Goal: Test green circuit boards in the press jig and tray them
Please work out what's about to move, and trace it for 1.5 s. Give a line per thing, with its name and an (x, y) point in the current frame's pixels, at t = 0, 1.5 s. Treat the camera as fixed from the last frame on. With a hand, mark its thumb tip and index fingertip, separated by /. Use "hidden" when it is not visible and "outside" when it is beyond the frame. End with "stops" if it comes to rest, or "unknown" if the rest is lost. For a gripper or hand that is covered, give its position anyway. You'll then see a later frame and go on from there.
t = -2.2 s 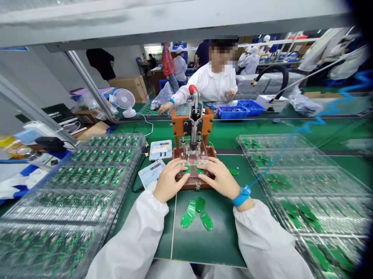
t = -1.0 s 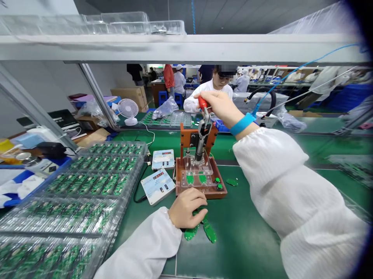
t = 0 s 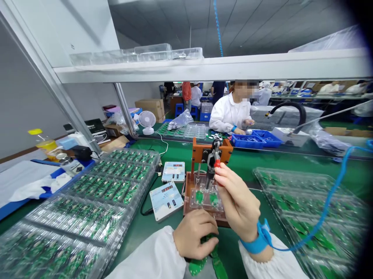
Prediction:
left hand: (219, 241)/(221, 238) (172, 208)/(177, 177)
right hand: (219, 189)/(215, 177) (232, 185)/(226, 174)

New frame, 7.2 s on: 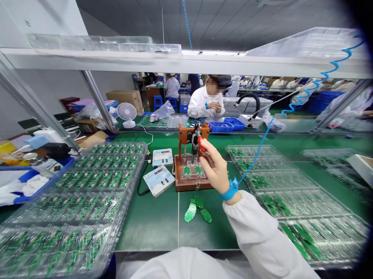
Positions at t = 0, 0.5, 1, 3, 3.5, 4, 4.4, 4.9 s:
red press jig lever handle: (202, 144) (200, 144) (202, 145) (196, 109) stops
green oval circuit board: (187, 170) (187, 170) (187, 170) (325, 226) (323, 235) hidden hidden hidden
green oval circuit board: (198, 170) (198, 170) (198, 170) (328, 227) (329, 240) hidden hidden hidden
right hand: (202, 158)/(201, 142) (202, 154)/(199, 143) (202, 151)/(194, 144) (323, 220)/(318, 219) (321, 223)/(318, 219) (270, 213)/(266, 211) (209, 222)/(204, 212) (208, 230)/(203, 217)

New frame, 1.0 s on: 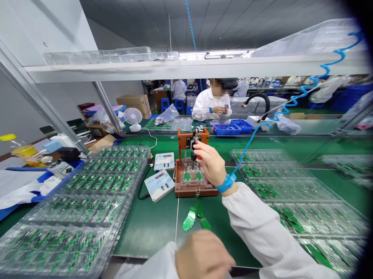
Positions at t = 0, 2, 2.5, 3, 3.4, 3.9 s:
red press jig lever handle: (198, 153) (195, 114) stops
green oval circuit board: (187, 177) (346, 252) (345, 261) hidden hidden hidden
green oval circuit board: (198, 176) (351, 253) (352, 268) hidden hidden hidden
right hand: (198, 158)/(190, 152) (344, 244)/(338, 241) (341, 247)/(338, 241) (276, 229)/(272, 226) (207, 232)/(203, 222) (207, 242)/(202, 227)

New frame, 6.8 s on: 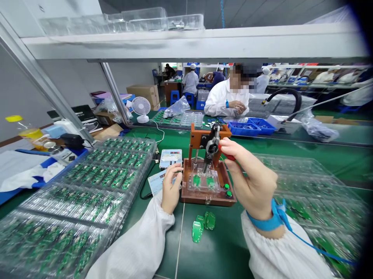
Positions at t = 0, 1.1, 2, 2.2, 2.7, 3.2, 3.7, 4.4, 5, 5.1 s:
red press jig lever handle: (226, 150) hidden (218, 102) (228, 114) (218, 151) (218, 151) (218, 151) (219, 150) (219, 156) (221, 156)
left hand: (181, 172)/(183, 171) (199, 187)/(202, 182) (219, 219)/(230, 214) (223, 225)/(229, 220) (223, 227)/(227, 225) (176, 181)/(177, 166) (172, 190)/(174, 163) (167, 191)/(171, 163) stops

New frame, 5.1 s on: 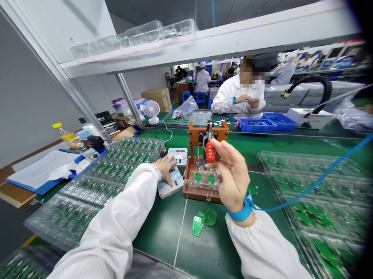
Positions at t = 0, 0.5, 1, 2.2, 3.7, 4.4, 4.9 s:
red press jig lever handle: (210, 152) (210, 152) (210, 152) (210, 152) (210, 152) (208, 155) (212, 115)
left hand: (170, 187)/(177, 163) (198, 178)/(197, 177) (206, 191)/(205, 194) (206, 192)/(206, 195) (206, 192)/(207, 196) (208, 195)/(209, 197) (203, 192)/(204, 197)
right hand: (220, 162)/(222, 142) (223, 161)/(246, 129) (228, 152)/(238, 129) (240, 151)/(244, 130) (252, 148)/(269, 146) (205, 167)/(198, 149) (218, 107)/(205, 92)

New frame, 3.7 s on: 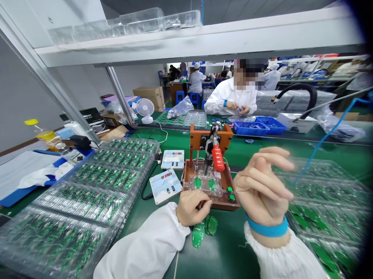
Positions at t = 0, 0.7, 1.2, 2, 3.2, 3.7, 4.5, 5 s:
red press jig lever handle: (217, 159) (215, 162) (224, 118) (215, 106) stops
green oval circuit board: (198, 183) (198, 183) (198, 183) (199, 184) outside (372, 270) hidden hidden
green oval circuit board: (211, 184) (211, 184) (211, 184) (212, 186) outside outside hidden hidden
green oval circuit board: (198, 236) (198, 236) (198, 236) (198, 236) (198, 236) (198, 236) (198, 235) (196, 229)
left hand: (209, 200)/(210, 205) (211, 203)/(212, 205) (206, 201)/(208, 206) (196, 180)/(198, 174) unknown
right hand: (265, 156)/(285, 154) (213, 176)/(207, 156) (233, 109)/(219, 91) (212, 181)/(210, 176) outside outside/(370, 251) (216, 241)/(214, 230) (219, 230)/(217, 216)

